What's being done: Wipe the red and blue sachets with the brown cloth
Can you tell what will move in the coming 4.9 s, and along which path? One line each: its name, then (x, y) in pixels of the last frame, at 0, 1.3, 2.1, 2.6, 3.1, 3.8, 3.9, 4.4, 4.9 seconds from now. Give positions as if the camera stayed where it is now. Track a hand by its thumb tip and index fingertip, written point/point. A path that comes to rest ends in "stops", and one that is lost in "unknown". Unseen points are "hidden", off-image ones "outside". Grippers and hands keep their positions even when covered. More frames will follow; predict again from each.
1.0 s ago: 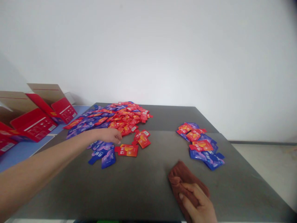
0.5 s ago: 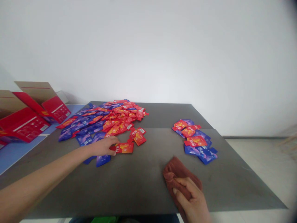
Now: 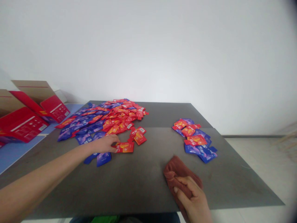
brown cloth: (181, 177) (181, 178) (182, 178) (169, 158) (168, 160) (173, 165) stops
red sachet: (124, 147) (125, 148) (151, 159) (151, 159) (149, 166) (150, 167) (149, 166) (150, 162) (154, 160)
left hand: (116, 150)/(119, 146) (119, 151)/(118, 147) (146, 159)/(143, 158) (145, 159)/(145, 160) (144, 161)/(146, 162) (143, 165)/(147, 166) (139, 166)/(143, 167) (144, 162)/(141, 164) (150, 164)/(149, 163)
right hand: (176, 187)/(174, 183) (175, 187)/(173, 183) (178, 181)/(177, 177) (159, 154)/(159, 152) (156, 168)/(153, 149) (158, 170)/(154, 163) (158, 170)/(154, 163) (155, 165)/(154, 158) (157, 162)/(158, 153)

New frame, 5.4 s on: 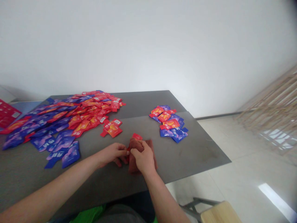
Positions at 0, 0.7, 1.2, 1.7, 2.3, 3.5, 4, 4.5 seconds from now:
brown cloth: (140, 156) (135, 165) (133, 158) (132, 150) (120, 149) (131, 176) (135, 189) (142, 187)
red sachet: (133, 144) (125, 148) (117, 154) (118, 157) (113, 162) (116, 155) (121, 156) (123, 155)
left hand: (132, 154)/(128, 156) (126, 156)/(127, 157) (118, 163)/(118, 166) (117, 164)/(117, 167) (115, 163)/(115, 166) (114, 158)/(117, 162) (101, 161)/(104, 161) (121, 157)/(119, 156)
right hand: (133, 150)/(134, 144) (134, 153)/(134, 146) (129, 146)/(128, 143) (128, 143)/(125, 139) (117, 158)/(114, 153) (138, 174)/(131, 171) (144, 187)/(137, 185) (150, 187)/(144, 184)

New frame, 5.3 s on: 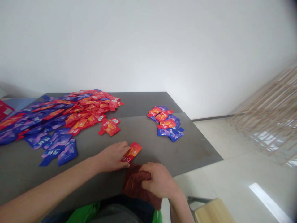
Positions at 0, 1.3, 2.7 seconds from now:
brown cloth: (140, 185) (131, 157) (126, 155)
red sachet: (132, 153) (109, 158) hidden
left hand: (129, 166)/(129, 155) (116, 152)/(117, 153) (116, 157)/(118, 160)
right hand: (146, 184)/(141, 179) (114, 166)/(115, 156) (120, 164)/(121, 163)

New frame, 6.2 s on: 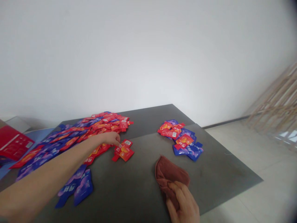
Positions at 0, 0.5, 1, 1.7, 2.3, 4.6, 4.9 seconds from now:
brown cloth: (171, 176) (171, 177) (171, 176) (142, 179) (147, 167) (162, 185) (161, 190)
red sachet: (125, 152) (124, 153) (124, 157) (129, 167) (134, 176) hidden (134, 194)
left hand: (119, 146)/(117, 146) (117, 151)/(112, 149) (120, 155)/(116, 154) (129, 181)/(127, 182) (129, 183)/(128, 186) unknown
right hand: (169, 195)/(168, 185) (169, 195)/(168, 185) (169, 194)/(168, 184) (127, 190)/(127, 183) (143, 166)/(142, 163) (139, 181)/(142, 176) (141, 182)/(143, 178)

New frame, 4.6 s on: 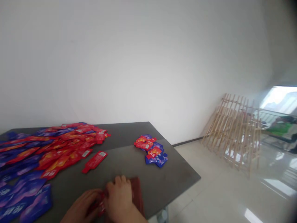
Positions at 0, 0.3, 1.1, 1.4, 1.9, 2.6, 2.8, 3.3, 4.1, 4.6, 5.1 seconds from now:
brown cloth: (132, 195) (130, 196) (139, 187) (147, 187) (143, 202) (143, 202) (143, 204) (140, 202) (129, 184) (124, 197) (125, 194)
red sachet: hidden (103, 205) (113, 194) (115, 193) (104, 203) (106, 203) (107, 202) (105, 189) (105, 197) (95, 204) (101, 201)
right hand: (109, 193)/(113, 188) (112, 192)/(114, 188) (126, 182)/(126, 181) (136, 181)/(136, 179) (123, 200)/(124, 199) (124, 198)/(125, 198) (125, 199)/(127, 195) (127, 190)/(127, 188) (116, 182)/(115, 180) (106, 197)/(106, 194) (114, 189)/(113, 188)

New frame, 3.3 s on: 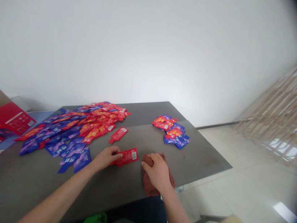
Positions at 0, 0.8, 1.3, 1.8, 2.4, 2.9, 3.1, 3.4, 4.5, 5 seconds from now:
brown cloth: (157, 173) (147, 157) (142, 166) (144, 164) (161, 156) (162, 161) stops
red sachet: (126, 157) (126, 163) (119, 166) (123, 165) (129, 162) (126, 158) (127, 153) (148, 130) (168, 131) (168, 131)
left hand: (122, 155)/(117, 158) (123, 161)/(122, 164) (123, 161)/(122, 165) (123, 161)/(122, 164) (122, 161)/(121, 164) (120, 155)/(116, 160) (123, 150)/(122, 154) (145, 128)/(144, 129) (110, 133)/(109, 134) (116, 136)/(112, 138)
right hand: (144, 161)/(145, 159) (135, 153)/(134, 151) (127, 163)/(127, 161) (133, 158)/(133, 157) (150, 151)/(149, 150) (150, 163)/(149, 157) (149, 163)/(148, 158) (150, 164)/(148, 159) stops

